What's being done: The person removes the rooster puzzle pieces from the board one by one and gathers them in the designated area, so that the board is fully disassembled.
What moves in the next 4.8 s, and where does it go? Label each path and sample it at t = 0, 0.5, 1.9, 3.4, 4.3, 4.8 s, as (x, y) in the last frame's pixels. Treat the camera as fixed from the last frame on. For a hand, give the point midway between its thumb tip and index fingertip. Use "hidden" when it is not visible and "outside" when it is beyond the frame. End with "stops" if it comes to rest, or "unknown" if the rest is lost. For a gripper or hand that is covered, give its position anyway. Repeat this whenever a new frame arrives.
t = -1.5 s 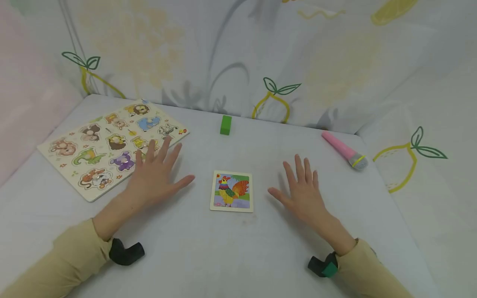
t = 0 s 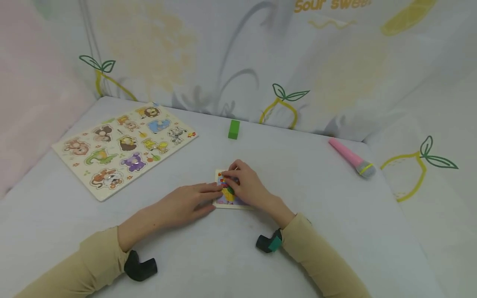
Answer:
square wooden rooster puzzle board: (233, 190) (233, 190) (235, 189) (219, 179) stops
jigsaw piece with rooster head: (222, 178) (224, 177) (233, 170) (255, 164) stops
left hand: (214, 203) (214, 203) (219, 203) (211, 192) stops
right hand: (219, 178) (220, 177) (230, 167) (252, 162) stops

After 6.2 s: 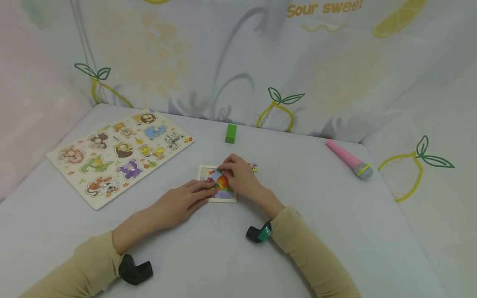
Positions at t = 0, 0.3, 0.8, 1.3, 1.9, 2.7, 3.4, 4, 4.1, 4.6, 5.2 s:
blue and green jigsaw piece: (215, 173) (215, 173) (215, 173) (215, 173) (215, 172) (216, 172) (217, 172) (217, 171) (217, 171) (255, 162) (267, 168)
right hand: (216, 172) (215, 172) (215, 173) (214, 173) (214, 172) (214, 173) (217, 170) (215, 172) (217, 170) (253, 162) (265, 166)

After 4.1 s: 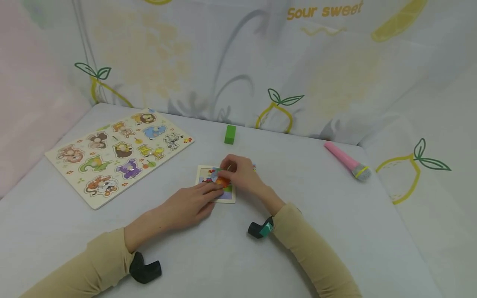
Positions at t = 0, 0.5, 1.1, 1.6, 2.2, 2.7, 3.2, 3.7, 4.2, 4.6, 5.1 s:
blue and green jigsaw piece: (216, 171) (255, 163) (266, 169) stops
right hand: (216, 170) (252, 163) (264, 167) (264, 167) (264, 168) (265, 168) (265, 168) (265, 170) (265, 170) (265, 170) (266, 165)

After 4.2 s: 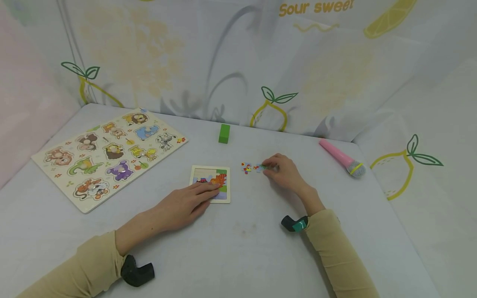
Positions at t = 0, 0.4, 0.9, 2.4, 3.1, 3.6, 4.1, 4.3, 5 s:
right hand: (259, 169) (260, 169) (261, 164) (218, 174) stops

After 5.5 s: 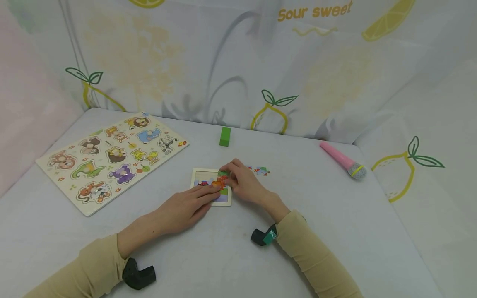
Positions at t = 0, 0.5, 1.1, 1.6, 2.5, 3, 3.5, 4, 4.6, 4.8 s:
green and orange jigsaw piece: (223, 176) (223, 176) (224, 175) (255, 168) (279, 171) stops
right hand: (218, 176) (218, 176) (218, 177) (251, 168) (276, 170) stops

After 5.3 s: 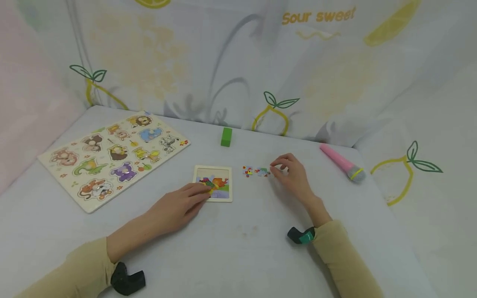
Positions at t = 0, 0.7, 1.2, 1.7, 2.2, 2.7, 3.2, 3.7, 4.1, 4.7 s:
jigsaw piece with rooster chest: (203, 180) (203, 180) (203, 180) (203, 180) (203, 180) (203, 180) (202, 181) (204, 179) (219, 178) (248, 181)
left hand: (203, 201) (193, 206) (192, 207) unknown
right hand: (267, 168) (197, 180) (198, 182) (197, 181) (197, 181) (196, 180) (199, 178) (202, 175) (216, 174) (246, 178)

